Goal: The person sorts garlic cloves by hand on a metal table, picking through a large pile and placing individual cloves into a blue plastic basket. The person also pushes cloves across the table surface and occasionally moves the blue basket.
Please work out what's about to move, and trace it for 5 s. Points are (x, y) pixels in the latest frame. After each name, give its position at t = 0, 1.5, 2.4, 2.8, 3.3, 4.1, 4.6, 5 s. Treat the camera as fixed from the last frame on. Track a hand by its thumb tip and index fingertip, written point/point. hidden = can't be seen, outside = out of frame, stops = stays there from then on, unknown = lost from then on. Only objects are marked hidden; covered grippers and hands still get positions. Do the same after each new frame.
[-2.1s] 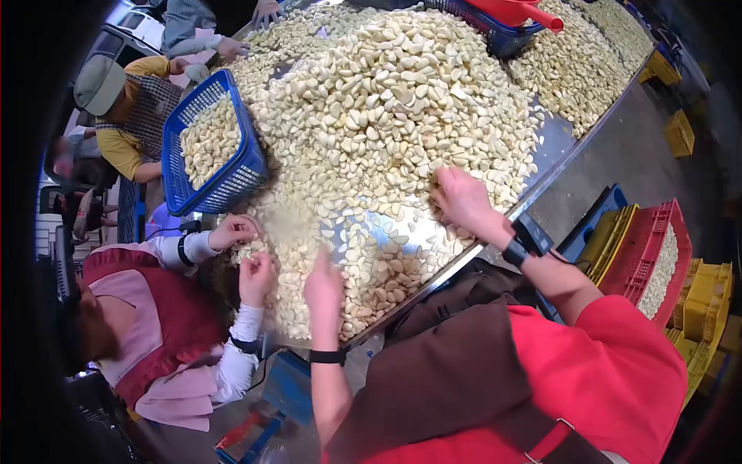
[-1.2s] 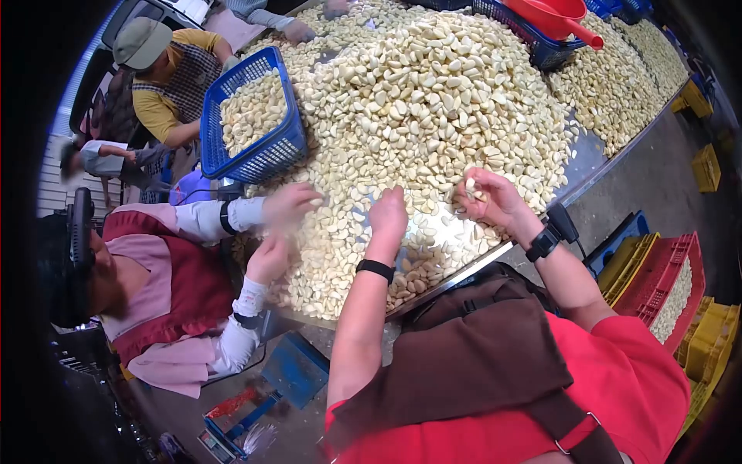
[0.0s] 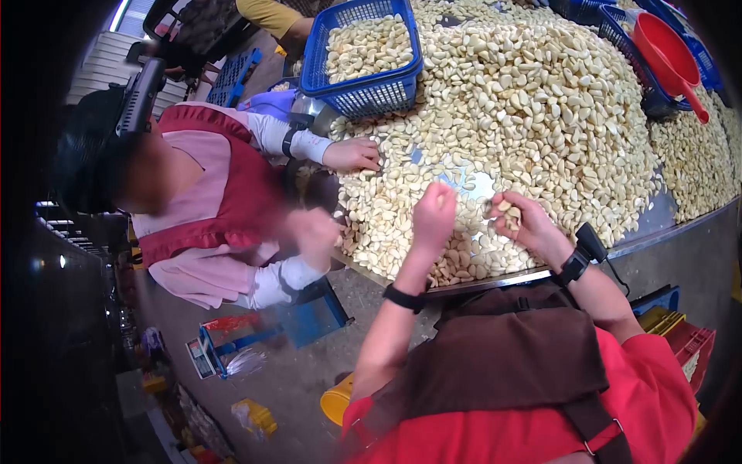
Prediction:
left hand: (454, 193)/(451, 195) (425, 219)/(421, 210) (415, 231)/(410, 214) (454, 220)/(463, 224) (412, 253)/(414, 249) (386, 232)/(378, 235) (488, 190)/(491, 193) (461, 192)/(467, 179)
right hand: (508, 193)/(497, 199) (489, 227)/(482, 210) (505, 226)/(507, 223) (511, 215)/(518, 217) (464, 191)/(462, 194) (432, 259)/(429, 250) (539, 167)/(541, 166) (530, 173)/(531, 165)

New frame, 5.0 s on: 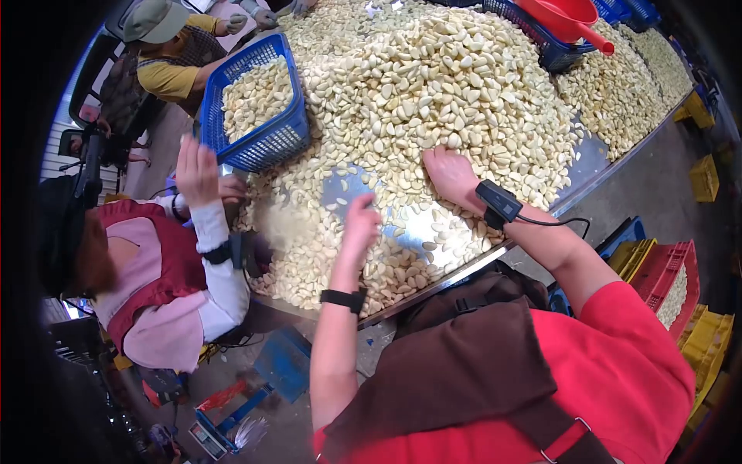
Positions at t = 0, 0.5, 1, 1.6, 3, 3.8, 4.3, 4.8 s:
left hand: (373, 212)/(376, 198) (426, 207)/(423, 203) (432, 210)/(431, 200) (360, 205)/(361, 208) (380, 226)/(377, 230) (384, 231)/(379, 230) (405, 214)/(401, 213) (412, 200)/(408, 193)
right hand: (437, 170)/(436, 163) (443, 174)/(438, 160) (489, 167)/(480, 163) (452, 158)/(457, 156) (442, 212)/(440, 207) (468, 245)/(484, 245) (467, 246)/(481, 249) (475, 239)/(489, 232)

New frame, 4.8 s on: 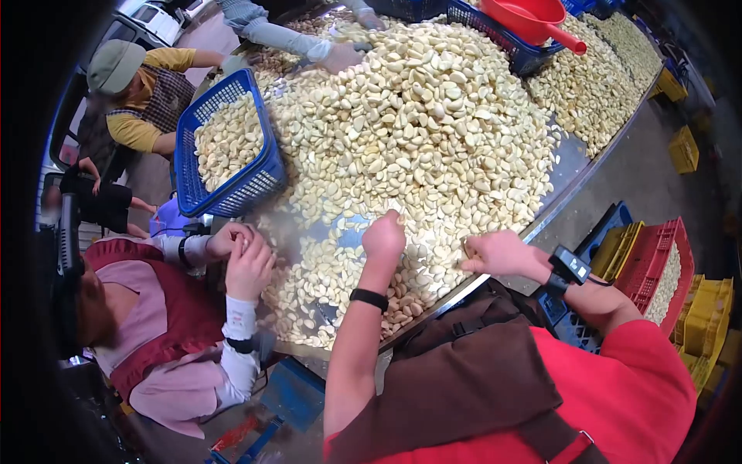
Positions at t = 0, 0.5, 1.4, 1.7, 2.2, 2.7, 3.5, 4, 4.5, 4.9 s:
peeled garlic clove: hidden hidden (404, 238) (402, 248) (470, 259) (422, 255) (413, 245) (456, 243) hidden hidden
left hand: (396, 230)/(392, 222) (376, 244)/(383, 251) (418, 234)/(415, 234) (418, 244)/(411, 248) (475, 263)/(475, 258) (433, 252)/(423, 233) (425, 251)/(410, 235) (463, 241)/(464, 242) (463, 222)/(454, 200) (327, 272)/(314, 252)
right hand: (464, 264)/(478, 253) (433, 225)/(432, 222) (416, 215)/(410, 223) (416, 246)/(431, 230) (441, 220)/(448, 215) (425, 240)/(431, 243) (422, 245)/(425, 242) (468, 242)/(475, 251) (534, 213)/(534, 204) (452, 238)/(444, 230)

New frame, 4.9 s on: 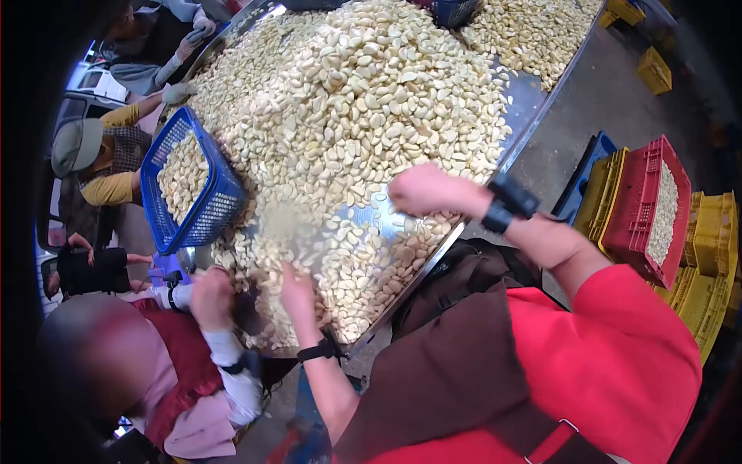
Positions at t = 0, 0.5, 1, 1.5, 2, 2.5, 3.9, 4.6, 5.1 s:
handful of garlic cloves: hidden hidden hidden hidden hidden hidden (349, 198) (355, 174) (444, 158)
handful of garlic cloves: hidden (370, 241) (358, 249) (347, 256) (325, 270) (305, 282) hidden (311, 218) hidden
left hand: (303, 271)/(287, 256) (374, 245)/(371, 236) (361, 249)/(359, 240) (353, 258)/(347, 252) (377, 247)/(371, 243) (304, 285)/(302, 281) (279, 259)/(278, 259) (300, 200)/(306, 194) (373, 161)/(369, 152)
right hand: (407, 207)/(399, 201) (407, 227)/(409, 225) (378, 231)/(373, 225) (426, 147)/(427, 152) (372, 221)/(373, 218) (317, 240)/(312, 239) (331, 188)/(331, 197) (353, 166)/(341, 170) (449, 137)/(436, 142)

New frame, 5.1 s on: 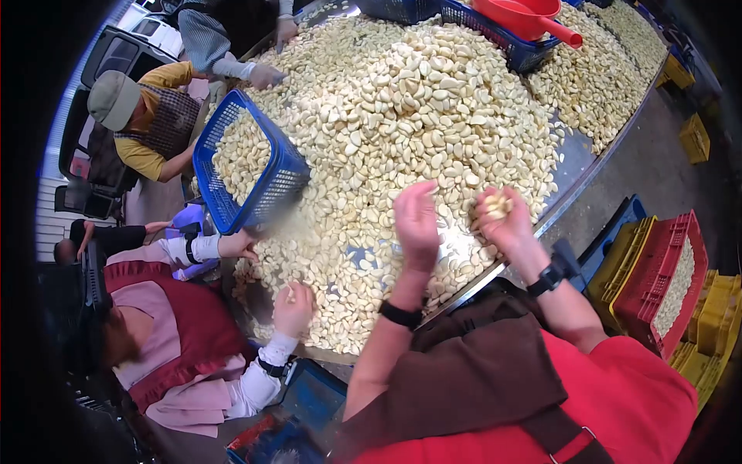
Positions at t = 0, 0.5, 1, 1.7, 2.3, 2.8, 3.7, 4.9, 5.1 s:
handful of garlic cloves: hidden hidden hidden hidden hidden (340, 256) hidden (416, 253) (427, 257)
left hand: (435, 198)/(432, 188) (369, 242)/(368, 240) (397, 234)/(400, 228) (353, 213)/(347, 212) (352, 224)/(353, 222) (347, 253)/(348, 248) (318, 219)/(310, 217) (409, 224)/(425, 228) (420, 224)/(439, 229)
right hand: (504, 187)/(491, 189) (531, 100)/(527, 105) (421, 209)/(418, 203) (397, 274)/(383, 252) (401, 249)/(395, 236) (410, 227)/(416, 224) (426, 268)/(412, 255) (445, 215)/(434, 209) (449, 220)/(437, 214)

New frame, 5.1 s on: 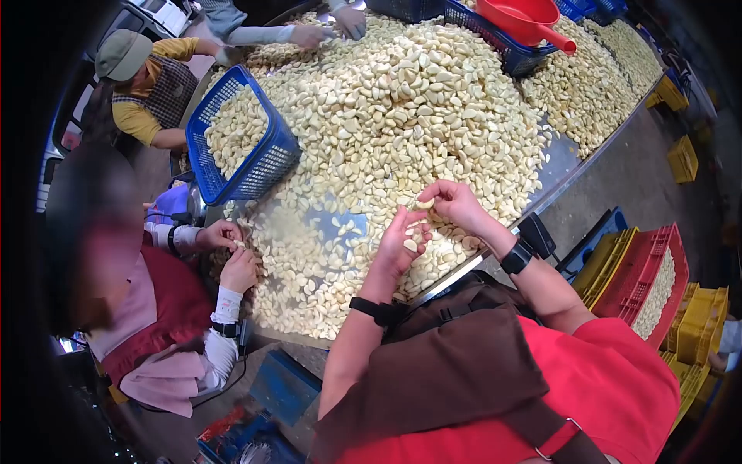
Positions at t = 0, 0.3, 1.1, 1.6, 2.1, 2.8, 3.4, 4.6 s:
handful of garlic cloves: (412, 240) (382, 252) (305, 281) (329, 271) (358, 258) hidden hidden (369, 229)
left hand: (406, 207)/(424, 214) (441, 246)/(441, 250) (299, 261)/(298, 256) (382, 244)/(383, 236) (360, 237)/(365, 240) (327, 236)/(318, 216) (395, 222)/(389, 225) (370, 204)/(373, 211)
right hand: (436, 205)/(424, 198) (450, 223)/(447, 216) (410, 204)/(410, 197) (470, 188)/(475, 186) (453, 180)/(450, 174) (406, 204)/(403, 204) (428, 226)/(429, 222) (431, 198)/(419, 202)

